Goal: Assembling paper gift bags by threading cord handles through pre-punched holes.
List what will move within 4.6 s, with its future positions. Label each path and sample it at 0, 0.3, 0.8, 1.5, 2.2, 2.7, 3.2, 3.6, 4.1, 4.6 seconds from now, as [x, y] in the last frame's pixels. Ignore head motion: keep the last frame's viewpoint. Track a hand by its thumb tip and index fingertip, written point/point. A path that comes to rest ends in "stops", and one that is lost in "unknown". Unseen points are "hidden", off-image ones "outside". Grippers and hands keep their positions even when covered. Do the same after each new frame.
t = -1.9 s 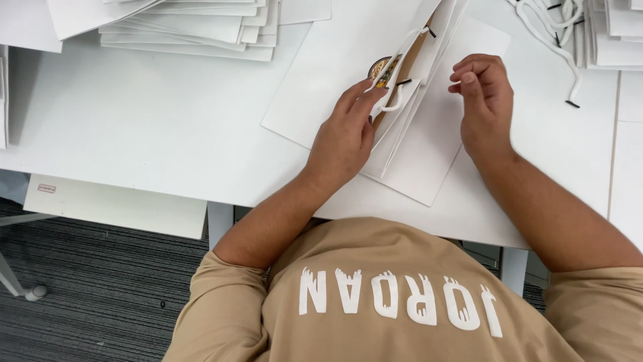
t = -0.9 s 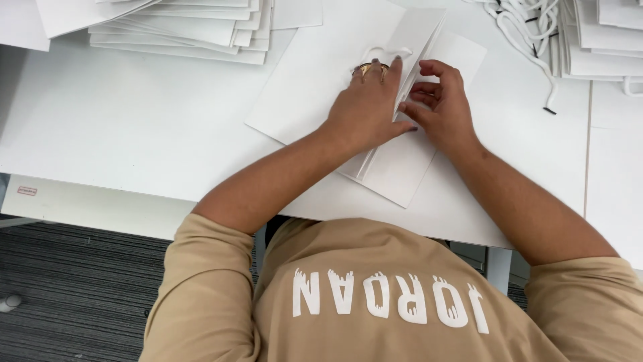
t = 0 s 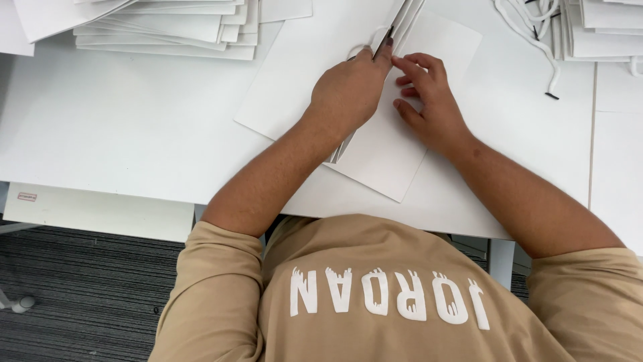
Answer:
white paper gift bag with round logo: [362, 90] [359, 89] [354, 84] [353, 81] [346, 80] stops
white cord with black tips: [360, 48] [349, 47] [336, 52] [333, 50] stops
white cord with black tips: hidden hidden hidden hidden hidden hidden hidden hidden [482, 13] [452, 14]
left hand: [363, 81]/[384, 44] [358, 78]/[363, 36] [368, 70]/[383, 39] [371, 100]/[366, 37] [369, 102]/[368, 40] stops
right hand: [400, 101]/[397, 59] [399, 102]/[392, 70] [395, 113]/[389, 86] [449, 31]/[450, 7] [469, 2]/outside outside outside [477, 46]/[475, 25] [500, 7]/[500, 7] outside

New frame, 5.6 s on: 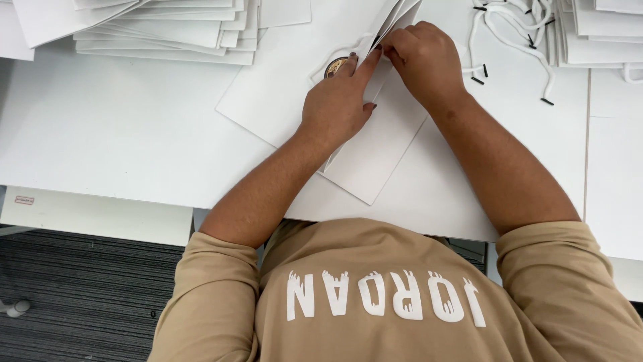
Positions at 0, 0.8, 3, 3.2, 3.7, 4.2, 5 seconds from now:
white cord with black tips: [466, 70] [400, 63] [513, 36] [423, 108] [366, 119] [364, 107] [389, 71]
left hand: [369, 108]/[372, 48] [371, 108]/[371, 48] [353, 79]/[363, 37] [352, 76]/[366, 37] [349, 68]/[365, 30] [350, 70]/[365, 30] [355, 72]/[368, 36]
right hand: [392, 48]/[392, 51] [414, 43]/[419, 25] [560, 51]/[559, 41] [447, 81]/[444, 71] [356, 108]/[364, 104] [354, 108]/[363, 91] [365, 102]/[367, 97]

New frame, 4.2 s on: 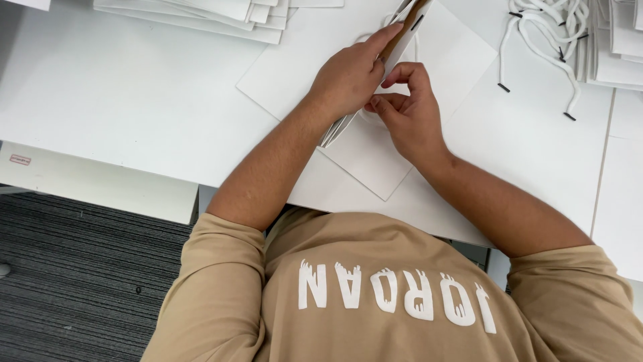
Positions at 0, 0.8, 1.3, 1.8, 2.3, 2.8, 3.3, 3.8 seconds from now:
white paper gift bag with round logo: [370, 80] [371, 83] [374, 84] [378, 84] [379, 82] [384, 87] [376, 87] [393, 78]
white cord with black tips: [362, 37] [362, 39] [365, 40] [358, 51] [351, 60] [345, 70] [342, 71] [362, 69]
white cord with black tips: [387, 101] [416, 66] [467, 65] [372, 64] [494, 74] [411, 109] [407, 114] [437, 102]
left hand: [376, 61]/[396, 22] [381, 64]/[398, 28] [381, 66]/[402, 29] [385, 73]/[406, 31] [382, 58]/[404, 24] [345, 39]/[319, 5] [327, 41]/[300, 23] [321, 30]/[298, 18]
right hand: [376, 100]/[388, 83] [387, 95]/[390, 91] outside/[622, 12] [407, 74]/[395, 62] [529, 39]/[529, 32] [477, 83]/[486, 91] [469, 81]/[490, 65] [494, 53]/[517, 38]

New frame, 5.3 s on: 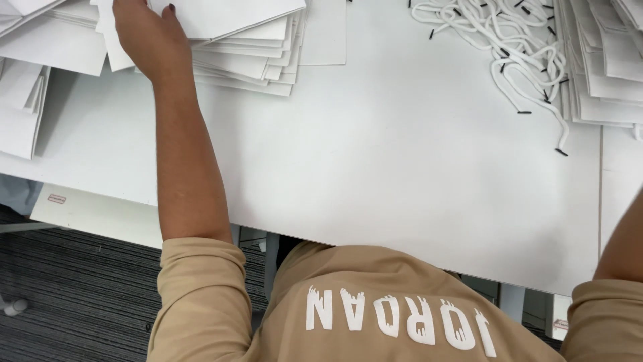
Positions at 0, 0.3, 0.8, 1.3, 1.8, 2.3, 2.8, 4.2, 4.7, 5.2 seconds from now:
white paper gift bag with round logo: [216, 15] [295, 36] [405, 134] [410, 151] [409, 145] [409, 145] [409, 145] [394, 140] [403, 130] [409, 136]
white cord with black tips: hidden [516, 93] [556, 58] [429, 63] [427, 86] [353, 56] [309, 54] [308, 116] [459, 55] [430, 129]
left hand: [174, 12]/outside [214, 27]/outside [341, 143]/[342, 112] [413, 103]/[411, 73] [390, 91]/[392, 85] [259, 34]/[274, 30] [324, 51]/[335, 65] [383, 96]/[382, 96] [377, 113]/[379, 85] [388, 118]/[384, 87]
right hand: [589, 57]/[588, 35] [512, 117]/[512, 103] [589, 80]/[599, 67] [423, 73]/[445, 68] [399, 90]/[393, 77] [472, 98]/[479, 95] [473, 71]/[469, 58] [397, 97]/[392, 90] [615, 46]/[600, 61] [470, 118]/[471, 116]

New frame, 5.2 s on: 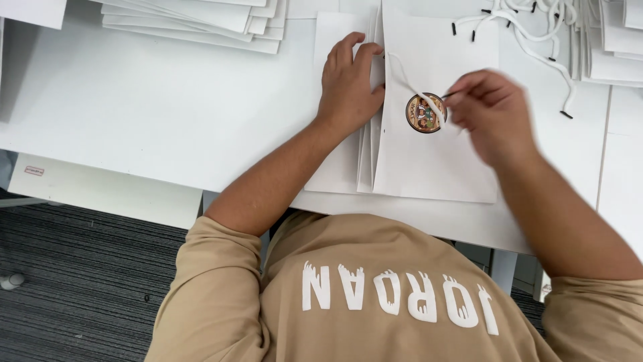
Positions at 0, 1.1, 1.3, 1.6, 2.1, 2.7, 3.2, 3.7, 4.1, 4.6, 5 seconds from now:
white paper gift bag with round logo: [404, 109] [402, 107] [392, 99] [388, 99] [385, 98] [389, 104] [402, 95] [406, 99] [406, 100] [404, 101] [402, 104]
white cord with black tips: [427, 101] [414, 96] [419, 105] [418, 107] [436, 96] hidden hidden hidden [453, 74] [450, 76] [447, 85]
white cord with black tips: hidden hidden hidden hidden hidden [477, 14] [477, 14] [477, 14] [481, 16] [482, 33] [484, 50]
left hand: [383, 89]/[378, 54] [371, 132]/[363, 133] [360, 123]/[355, 122] [348, 113]/[342, 114] [354, 99]/[358, 79] [380, 110]/[383, 61] [365, 105]/[380, 54] [393, 84]/[397, 49] [386, 97]/[419, 72] [388, 97]/[417, 79] [381, 104]/[411, 85]
right hand: [469, 88]/[471, 85] [400, 134]/[395, 106] [393, 140]/[390, 112] [396, 134]/[393, 122] [449, 87]/[440, 89] [385, 89]/[392, 69] [427, 85]/[434, 47] [428, 85]/[416, 67] [469, 34]/[477, 13] unknown

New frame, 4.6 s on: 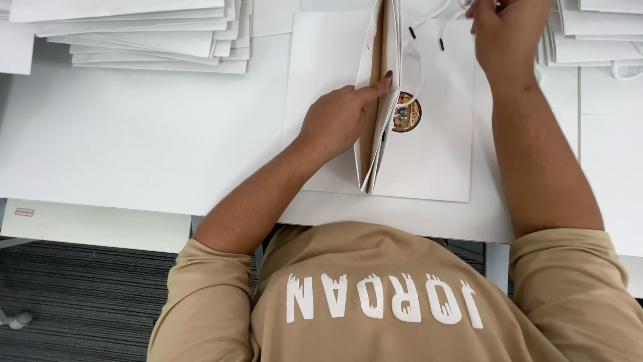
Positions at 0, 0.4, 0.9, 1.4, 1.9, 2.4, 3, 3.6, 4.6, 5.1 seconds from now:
white cord with black tips: [421, 76] [420, 85] [418, 95] [417, 103] hidden hidden hidden hidden hidden hidden
white cord with black tips: [447, 32] [448, 49] [462, 48] [462, 50] [457, 52] [425, 53] [421, 51] [379, 46] [359, 73] [354, 78]
left hand: [363, 103]/[389, 82] [357, 110]/[384, 88] [369, 77]/[368, 62] [368, 55]/[373, 39] [374, 57]/[378, 39] [369, 50]/[374, 44] [368, 54]/[375, 38] [318, 39]/[321, 40] [349, 103]/[345, 101] [363, 111]/[367, 105]

